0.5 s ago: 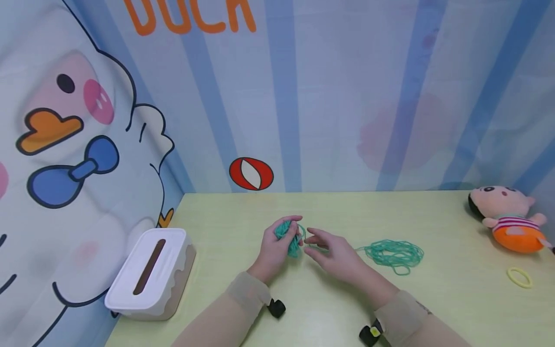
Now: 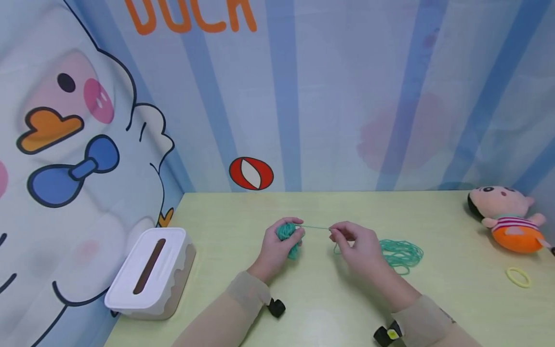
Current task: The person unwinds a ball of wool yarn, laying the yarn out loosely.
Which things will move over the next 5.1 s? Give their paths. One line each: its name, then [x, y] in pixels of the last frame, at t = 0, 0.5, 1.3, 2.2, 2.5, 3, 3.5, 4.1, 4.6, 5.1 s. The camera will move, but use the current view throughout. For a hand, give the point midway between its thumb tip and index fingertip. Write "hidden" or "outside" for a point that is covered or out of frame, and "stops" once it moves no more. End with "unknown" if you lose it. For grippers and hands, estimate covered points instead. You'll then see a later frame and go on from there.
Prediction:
right hand: [325, 226] [357, 219] [403, 223] [381, 231] [328, 224] [325, 227] [364, 225] [403, 229] [395, 232] [313, 237]

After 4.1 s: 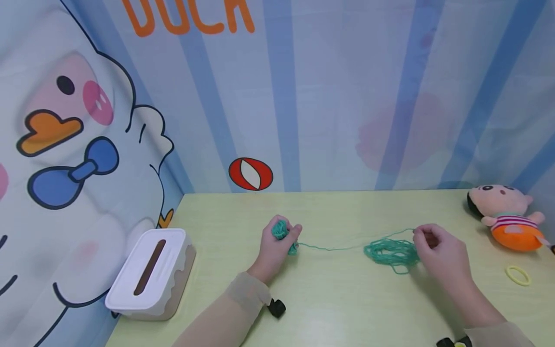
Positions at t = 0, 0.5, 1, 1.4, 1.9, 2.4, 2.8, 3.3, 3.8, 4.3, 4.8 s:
right hand: [403, 228] [394, 231] [313, 237] [313, 235] [345, 221] [378, 222] [400, 228] [398, 238] [334, 229] [318, 229] [360, 224]

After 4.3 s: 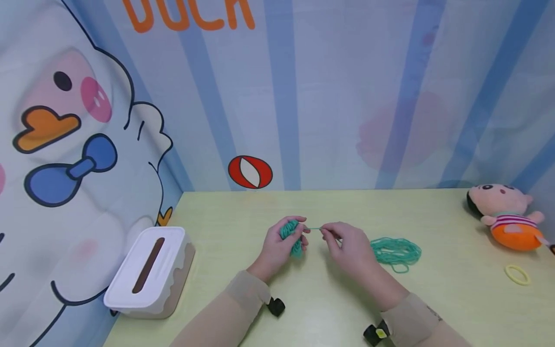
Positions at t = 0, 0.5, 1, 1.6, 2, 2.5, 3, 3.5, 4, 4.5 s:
green yarn ball: [291, 234] [288, 230] [291, 232] [287, 230] [291, 232] [294, 234] [289, 234] [282, 232] [279, 228] [285, 229]
left hand: [302, 219] [302, 218] [296, 216] [299, 218] [300, 218] [301, 220] [300, 224] [290, 218] [290, 215] [296, 216]
right hand: [317, 227] [359, 223] [390, 225] [406, 239] [367, 226] [307, 225] [334, 222] [382, 219] [405, 227] [394, 228]

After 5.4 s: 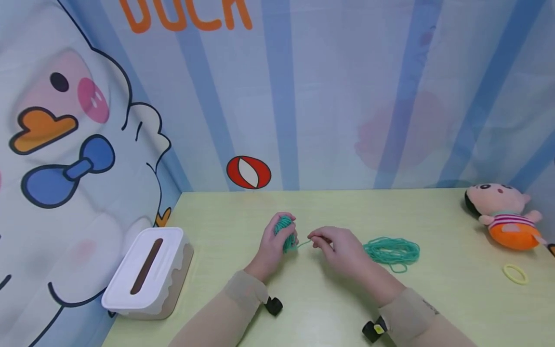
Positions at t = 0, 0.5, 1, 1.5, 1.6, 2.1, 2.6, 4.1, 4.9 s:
left hand: [293, 217] [297, 222] [294, 214] [286, 213] [283, 212] [294, 217] [298, 219] [297, 215] [293, 214]
right hand: [308, 233] [349, 220] [384, 216] [407, 222] [409, 225] [395, 232] [316, 225] [355, 222] [365, 225]

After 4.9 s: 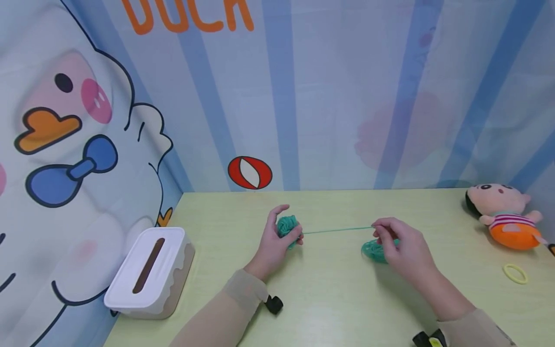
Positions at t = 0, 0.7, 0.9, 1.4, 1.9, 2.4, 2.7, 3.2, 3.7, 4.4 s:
green yarn ball: [288, 228] [285, 232] [286, 231] [289, 232] [289, 232] [290, 232] [286, 232] [285, 231] [287, 233] [273, 229]
right hand: [366, 225] [404, 226] [410, 231] [403, 239] [339, 227] [313, 240] [330, 238] [359, 231] [375, 223] [403, 228]

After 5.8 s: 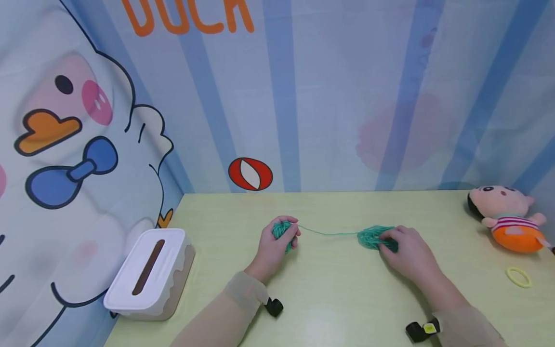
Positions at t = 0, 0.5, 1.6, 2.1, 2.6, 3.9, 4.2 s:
right hand: [372, 238] [349, 224] [329, 232] [351, 231] [376, 233] [394, 238] [399, 239]

